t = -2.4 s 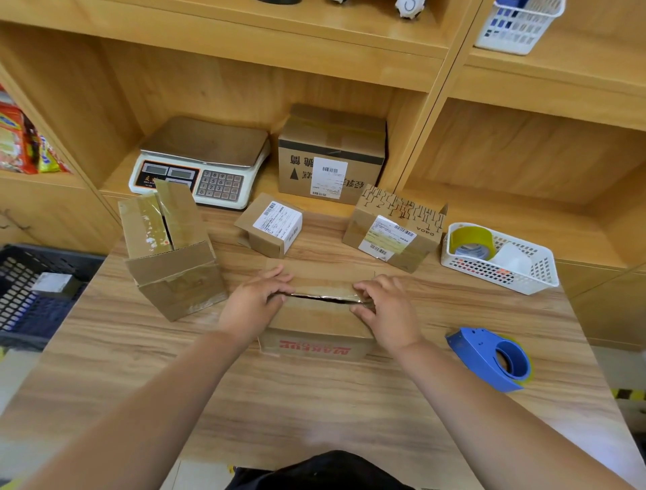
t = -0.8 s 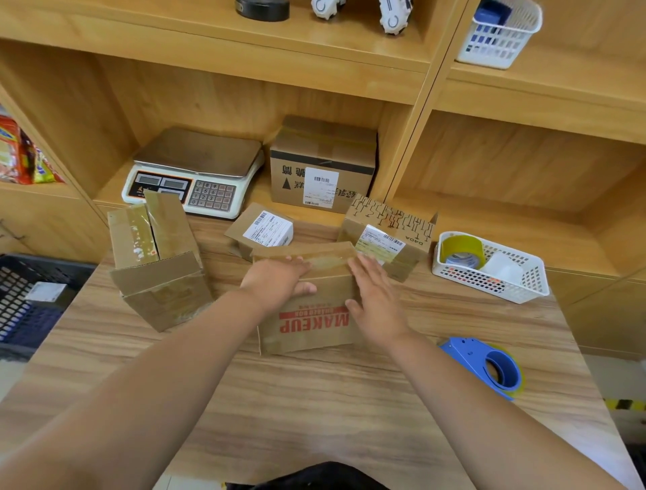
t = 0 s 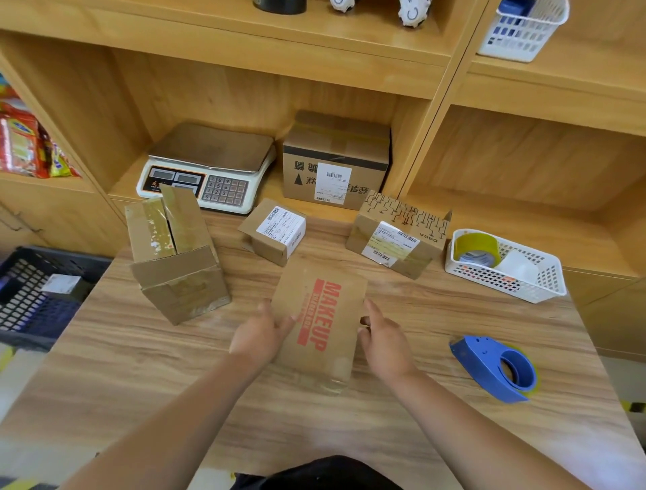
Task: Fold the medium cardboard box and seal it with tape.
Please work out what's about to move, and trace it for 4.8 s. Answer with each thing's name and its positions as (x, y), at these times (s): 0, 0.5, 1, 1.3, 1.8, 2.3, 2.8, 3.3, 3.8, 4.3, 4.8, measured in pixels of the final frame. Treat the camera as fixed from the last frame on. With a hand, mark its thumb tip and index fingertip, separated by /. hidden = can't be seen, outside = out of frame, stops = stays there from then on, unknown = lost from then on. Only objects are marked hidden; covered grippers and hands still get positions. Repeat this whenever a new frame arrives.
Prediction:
cardboard box with red MAKEUP print: (318, 323) (314, 328) (316, 313) (321, 313) (330, 305) (332, 298) (326, 316) (328, 301) (335, 289) (336, 285) (349, 306)
left hand: (292, 312)/(270, 312) (294, 382)/(264, 306) (290, 327)/(268, 281) (293, 310)/(274, 287) (303, 345)/(276, 273) (304, 331)/(279, 269) (301, 298)/(268, 258) (303, 311)/(288, 282) (307, 302)/(286, 271) (322, 292)/(303, 254) (351, 326)/(347, 281)
right hand: (364, 325)/(363, 297) (328, 381)/(360, 321) (350, 336)/(368, 293) (359, 304)/(381, 278) (363, 305)/(384, 273) (346, 332)/(370, 280) (350, 300)/(367, 279) (357, 321)/(366, 294) (363, 310)/(377, 286) (365, 304)/(420, 266) (383, 334)/(424, 285)

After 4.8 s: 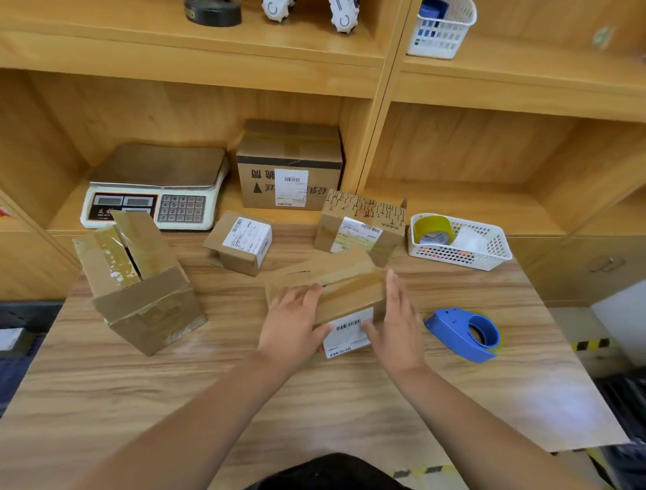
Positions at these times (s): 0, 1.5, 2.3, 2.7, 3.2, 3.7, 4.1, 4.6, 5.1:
cardboard box with red MAKEUP print: (327, 301) (314, 323) (322, 309) (334, 312) (350, 318) (356, 317) (337, 314) stops
blue tape dispenser: (464, 333) (464, 333) (464, 333) (464, 333) (464, 333) (451, 328) (454, 327) (440, 315) (429, 284)
left hand: (333, 319)/(321, 277) (310, 348)/(293, 311) (350, 287)/(313, 256) (364, 290)/(337, 251) (379, 305)/(370, 259) (428, 326)/(391, 268) (395, 332)/(387, 269) (385, 334)/(377, 266) (405, 277)/(393, 235)
right hand: (362, 321)/(393, 269) (340, 317)/(336, 295) (370, 343)/(352, 323) (400, 307)/(381, 292) (441, 313)/(425, 285) (467, 362)/(470, 337) (459, 339)/(465, 301) (452, 324)/(464, 288) (450, 307)/(461, 266)

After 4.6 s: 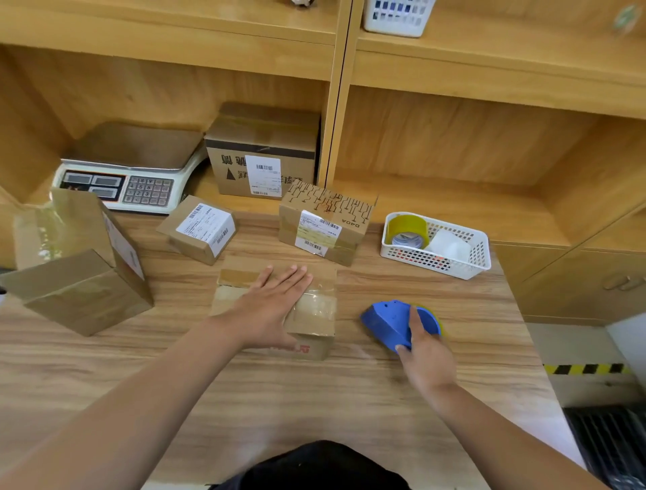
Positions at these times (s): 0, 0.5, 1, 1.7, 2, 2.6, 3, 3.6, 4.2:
blue tape dispenser: (402, 324) (378, 290) (354, 283) (335, 290) (336, 287) (363, 290) (361, 280) (367, 248) (391, 256)
strip of clear tape: hidden hidden hidden hidden hidden (286, 248) (296, 241) (336, 244) (339, 253)
left hand: (307, 342)/(310, 267) (321, 282)/(317, 234) (310, 267)/(319, 263) (279, 253)/(285, 264) (278, 245)/(283, 256) (237, 221)/(244, 228) (255, 217)/(264, 231) (311, 274)/(313, 272) (324, 244)/(320, 262)
right hand: (399, 336)/(417, 299) (377, 319)/(394, 275) (361, 315)/(361, 270) (327, 319)/(342, 260) (330, 313)/(344, 256) (359, 321)/(368, 268) (367, 320)/(383, 274) (368, 299)/(390, 267) (377, 276)/(412, 252)

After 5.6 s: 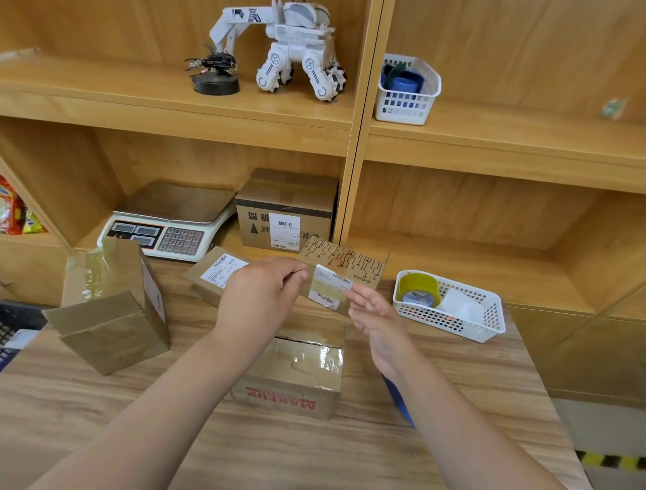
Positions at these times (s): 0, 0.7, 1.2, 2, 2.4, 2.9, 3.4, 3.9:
strip of clear tape: (328, 282) (312, 295) (298, 349) (303, 362) stops
left hand: (297, 273)/(306, 272) (277, 278)/(285, 278) (264, 333)/(270, 339) (272, 355)/(275, 370) (272, 350)/(263, 334) (274, 352)/(263, 338) (271, 382)/(262, 362) (271, 377)/(261, 358)
right hand: (347, 314)/(349, 286) (336, 304)/(342, 307) (331, 350)/(336, 360) (337, 371)/(337, 380) (336, 368)/(337, 377) (335, 371)/(336, 379) (336, 374)/(336, 382) (335, 376)/(336, 383)

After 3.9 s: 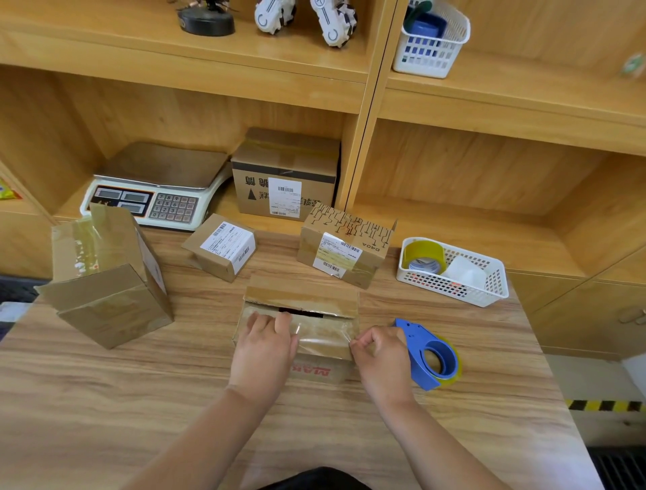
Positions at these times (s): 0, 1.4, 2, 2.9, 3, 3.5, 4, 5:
left hand: (288, 348)/(278, 329) (287, 356)/(288, 330) (279, 351)/(290, 328) (303, 340)/(290, 331) (303, 340)/(291, 329) (300, 341)/(293, 326) (286, 339)/(293, 326) (271, 345)/(291, 334)
right hand: (354, 345)/(357, 352) (350, 346)/(359, 347) (307, 360)/(313, 342) (321, 350)/(338, 347) (321, 352)/(340, 349) (317, 353)/(340, 349) (341, 361)/(339, 337) (329, 370)/(324, 338)

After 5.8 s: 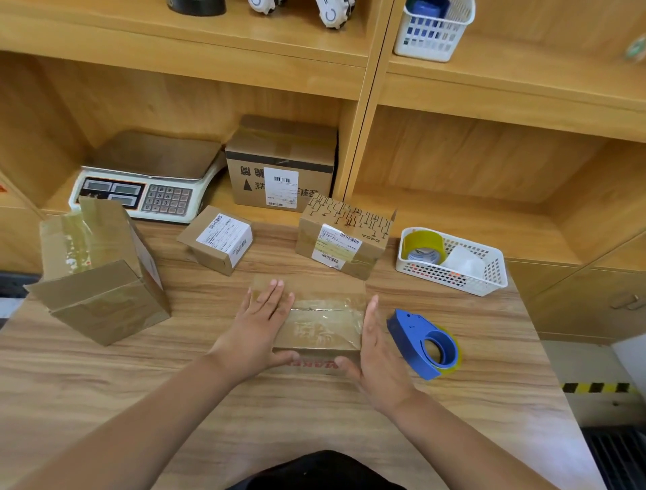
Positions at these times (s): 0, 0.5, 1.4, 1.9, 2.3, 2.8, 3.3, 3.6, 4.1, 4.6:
cardboard box with red MAKEUP print: (305, 323) (306, 322) (305, 322) (299, 322) (298, 320) (305, 322) (309, 323) (311, 319) (309, 331) (293, 334)
blue tape dispenser: (424, 343) (424, 343) (424, 343) (424, 343) (424, 343) (423, 339) (423, 336) (413, 326) (384, 273) (355, 282)
left hand: (301, 353)/(285, 293) (295, 349)/(273, 311) (297, 330)/(284, 289) (265, 301)/(242, 278) (253, 302)/(242, 276) (254, 300)/(247, 276) (271, 291)/(267, 255) (289, 290)/(271, 261) (275, 293)/(275, 267) (295, 267)/(298, 234)
right hand: (332, 356)/(377, 300) (322, 361)/(319, 328) (353, 315)/(371, 290) (356, 290)/(348, 303) (355, 293)/(350, 309) (394, 345)/(400, 329) (416, 347)/(431, 328) (429, 339)/(431, 321) (364, 298)/(395, 262) (344, 313)/(359, 255)

